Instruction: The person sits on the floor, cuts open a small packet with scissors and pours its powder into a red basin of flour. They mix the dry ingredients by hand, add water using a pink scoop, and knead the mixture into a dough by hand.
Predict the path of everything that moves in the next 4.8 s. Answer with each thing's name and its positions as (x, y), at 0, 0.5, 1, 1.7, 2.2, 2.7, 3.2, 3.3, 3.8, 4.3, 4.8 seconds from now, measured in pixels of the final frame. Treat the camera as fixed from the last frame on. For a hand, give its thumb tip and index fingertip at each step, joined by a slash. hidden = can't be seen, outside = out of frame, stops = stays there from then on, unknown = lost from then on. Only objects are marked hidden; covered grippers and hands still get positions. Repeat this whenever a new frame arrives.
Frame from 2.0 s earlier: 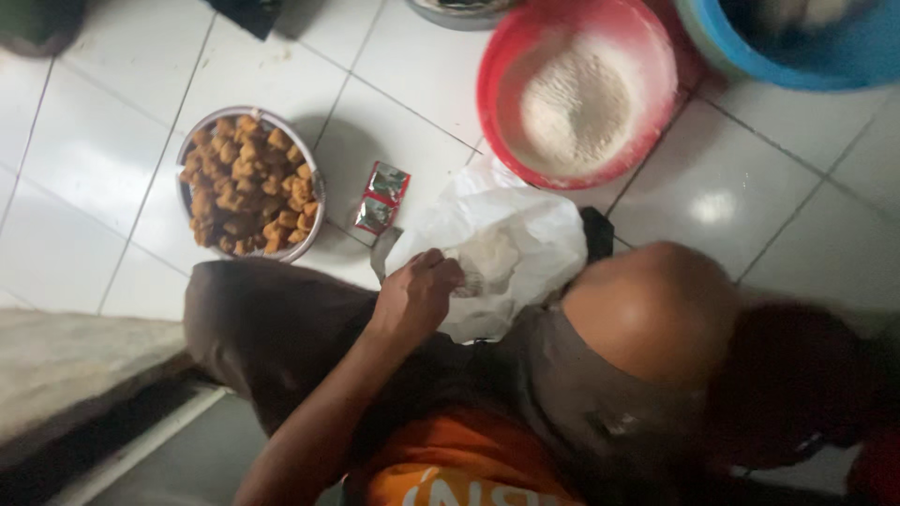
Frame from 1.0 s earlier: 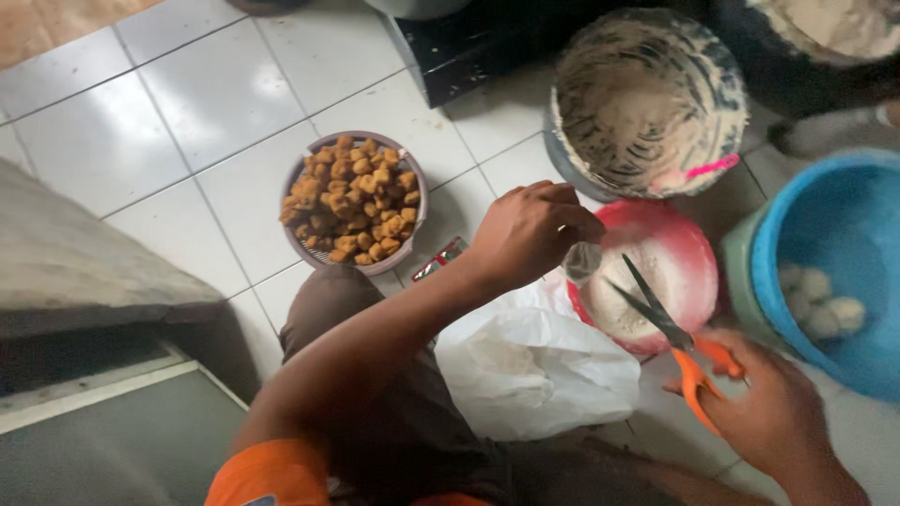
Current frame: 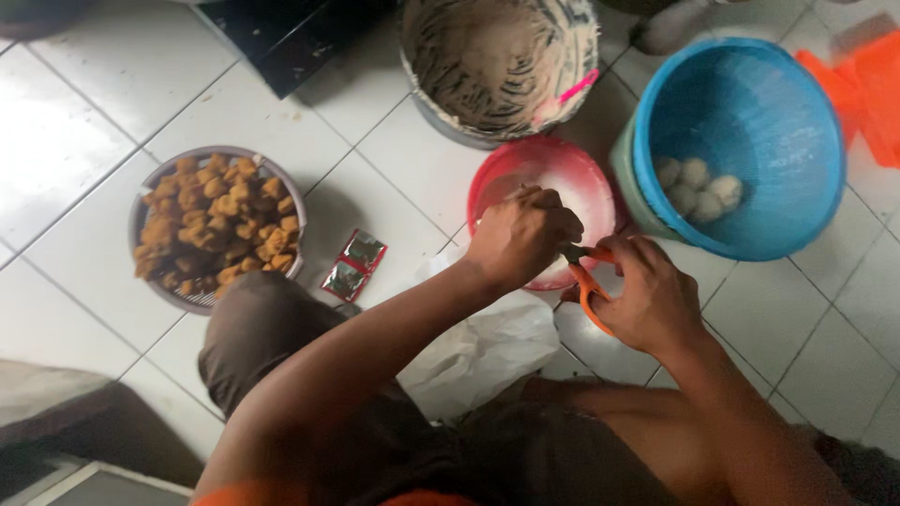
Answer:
orange-handled scissors: (581, 263) (604, 265) (617, 259) (606, 253) (609, 245) (617, 258) (597, 249) (596, 243) (637, 249) (624, 208) (639, 200)
small clear packet of white powder: hidden hidden hidden (594, 238) (570, 218) (547, 231) (556, 215) (559, 208) (583, 185) (598, 213) (608, 201)
left hand: (567, 241)/(575, 235) (595, 233)/(607, 233) (605, 225)/(616, 216) (590, 220)/(598, 221) (566, 220)/(553, 186) (566, 252)/(563, 233) (566, 241)/(554, 200) (569, 234)/(557, 190) (575, 197)/(583, 166) (590, 210)/(602, 199) (588, 208)/(620, 181)
right hand: (578, 281)/(599, 250) (597, 284)/(617, 254) (604, 266)/(625, 242) (600, 270)/(618, 254) (611, 271)/(613, 257) (605, 297)/(612, 279) (598, 270)/(590, 271) (602, 269)/(592, 269) (620, 265)/(620, 258) (610, 222)/(633, 210) (628, 205)/(645, 203)

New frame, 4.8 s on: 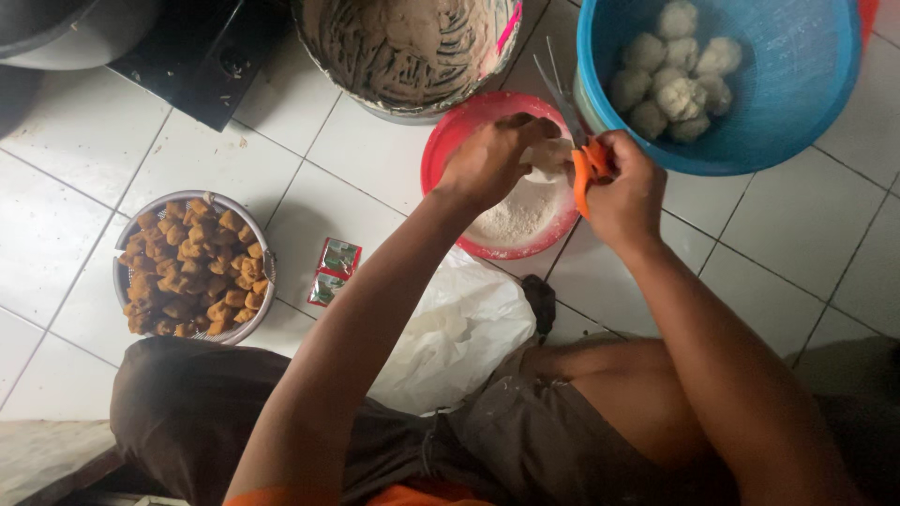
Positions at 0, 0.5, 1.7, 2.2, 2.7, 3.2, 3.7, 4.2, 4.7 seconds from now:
orange-handled scissors: (582, 148) (590, 147) (597, 143) (601, 142) (603, 129) (598, 127) (580, 135) (618, 107) (588, 113)
small clear packet of white powder: (547, 157) (551, 156) (555, 154) (563, 153) (565, 139) (556, 143) (548, 141) (543, 134) (530, 124)
left hand: (528, 170)/(554, 132) (531, 161)/(555, 121) (530, 152)/(552, 105) (539, 145)/(550, 133) (537, 133)/(558, 118) (540, 148)/(553, 120) (535, 148)/(544, 119) (480, 126)/(509, 95) (512, 120)/(498, 65)
right hand: (571, 157)/(591, 149) (582, 150)/(600, 143) (591, 147)/(608, 134) (590, 157)/(604, 136) (593, 144)/(607, 131) (588, 135)/(603, 126) (581, 153)/(592, 137) (606, 138)/(617, 110) (591, 145)/(595, 121)

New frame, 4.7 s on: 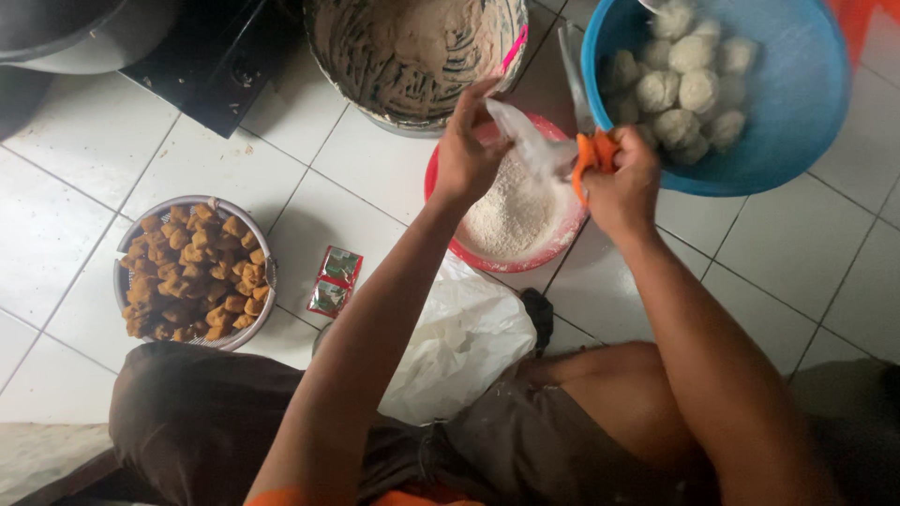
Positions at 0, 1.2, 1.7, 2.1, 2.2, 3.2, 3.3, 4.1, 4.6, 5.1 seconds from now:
orange-handled scissors: (588, 135) (570, 154) (592, 140) (583, 149) (571, 155) (560, 157) (557, 153) (559, 162) (568, 163) (604, 158)
small clear packet of white powder: (532, 143) (511, 160) (521, 162) (518, 169) (515, 169) (522, 161) (520, 160) (527, 168) (541, 163) (563, 161)
left hand: (515, 140)/(503, 86) (531, 145)/(534, 134) (537, 151)/(540, 140) (534, 166)/(540, 152) (539, 166)/(548, 149) (530, 163)/(531, 154) (529, 158)/(526, 149) (526, 173)/(524, 159) (537, 187)/(530, 154) (425, 251)/(416, 213)
right hand: (590, 165)/(595, 143) (558, 185)/(572, 159) (574, 183)/(587, 158) (574, 183)/(594, 154) (572, 186)/(590, 155) (559, 176)/(583, 159) (555, 177)/(579, 160) (559, 183)/(582, 162) (568, 185)/(578, 164) (588, 172)/(613, 165)

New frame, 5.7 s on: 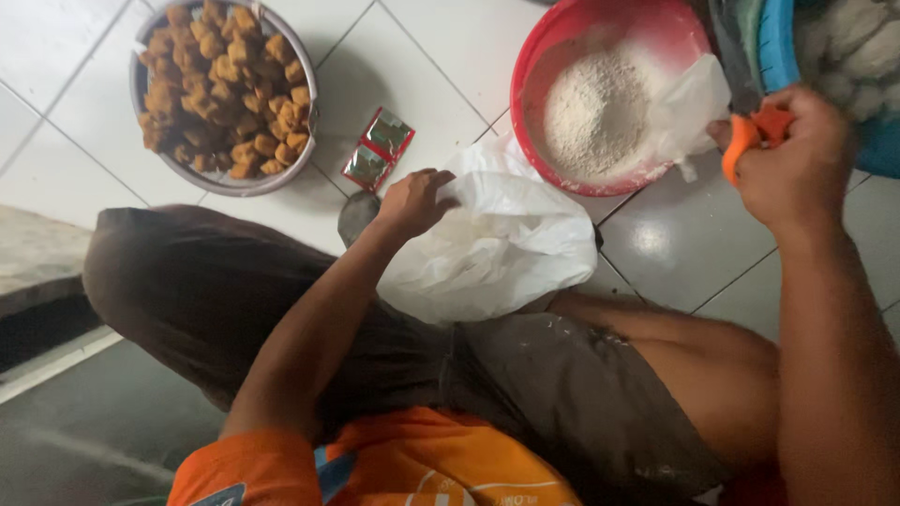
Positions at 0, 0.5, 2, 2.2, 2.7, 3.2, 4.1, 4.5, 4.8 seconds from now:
orange-handled scissors: (747, 115) (457, 234) hidden (867, 421) (778, 256) (619, 132) (572, 169) (552, 174) (456, 205)
small clear packet of white powder: (685, 115) (545, 270) hidden hidden hidden hidden hidden hidden hidden
white plastic bag: (492, 239) (488, 238) (838, 304) (804, 334) (829, 339) stops
red seasoning sachet strip: (377, 150) (377, 150) (377, 150) (377, 150) (381, 145) (385, 149) (390, 57) (422, 145) (359, 96)
red basin of flour: (613, 90) (613, 90) (613, 90) (613, 90) (613, 90) (609, 91) (491, 151) stops
left hand: (460, 204)/(456, 179) (480, 187)/(469, 182) (469, 143)/(474, 136) (416, 149)/(400, 140) (394, 162)/(354, 135) (388, 153)/(365, 146) (381, 74)/(376, 70) (407, 140)/(412, 136) (352, 99)/(357, 98)
right hand: (709, 132)/(755, 126) (595, 271)/(592, 248) outside outside (789, 271)/(775, 281) (629, 173)/(636, 176) (571, 178)/(582, 179) (555, 188)/(567, 182) (491, 229)/(487, 225)

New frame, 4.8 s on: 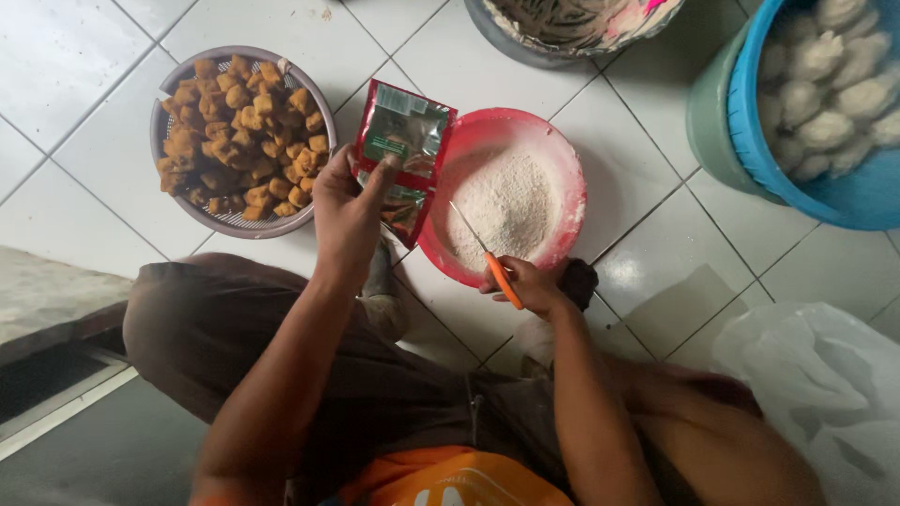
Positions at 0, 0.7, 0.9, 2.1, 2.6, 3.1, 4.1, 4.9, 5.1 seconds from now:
orange-handled scissors: (489, 257) (532, 293) (493, 283) (493, 283) (493, 283) (493, 283) (497, 299) (496, 296) (505, 293)
red seasoning sachet strip: (399, 159) (373, 148) (390, 162) (392, 170) (406, 172) (483, 215) (472, 206) (487, 215) (475, 216)
left hand: (392, 161)/(395, 159) (365, 172)/(370, 165) (383, 184)/(383, 181) (382, 205)/(384, 201) (400, 193)/(388, 196) (464, 222)/(467, 213) (460, 207)/(468, 195) (482, 207)/(484, 189) (469, 195)/(482, 184)
right hand: (496, 271)/(490, 266) (526, 300)/(540, 303) (522, 322)/(540, 310) (487, 176)/(530, 183) (470, 244)/(475, 207) (522, 224)/(509, 223) (479, 306)/(501, 290) (484, 275)/(496, 278) (495, 272)/(489, 276)

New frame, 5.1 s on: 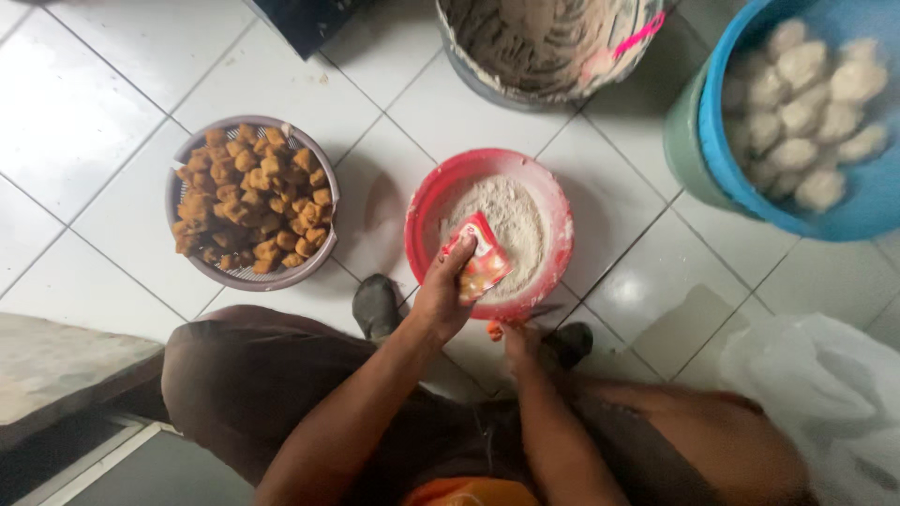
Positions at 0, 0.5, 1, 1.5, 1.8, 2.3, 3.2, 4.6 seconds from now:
orange-handled scissors: (509, 325) (585, 309) (556, 309) (537, 318) (536, 318) (542, 313) (542, 308) (538, 273)
red seasoning sachet strip: (474, 257) (473, 233) (497, 248) (506, 260) (510, 270) (515, 278) (521, 287) (514, 244)
left hand: (466, 237)/(477, 226) (468, 224)/(472, 226) (499, 248)/(499, 237) (511, 262)/(508, 249) (517, 270)/(510, 254) (526, 284)/(521, 268) (527, 297)/(521, 284) (504, 245)/(530, 236)
right hand: (497, 305)/(492, 309) (567, 294)/(557, 295) (545, 331)/(540, 311) (526, 337)/(527, 324) (529, 335)/(525, 325) (551, 320)/(530, 322) (549, 316)/(529, 308) (529, 290)/(520, 271)

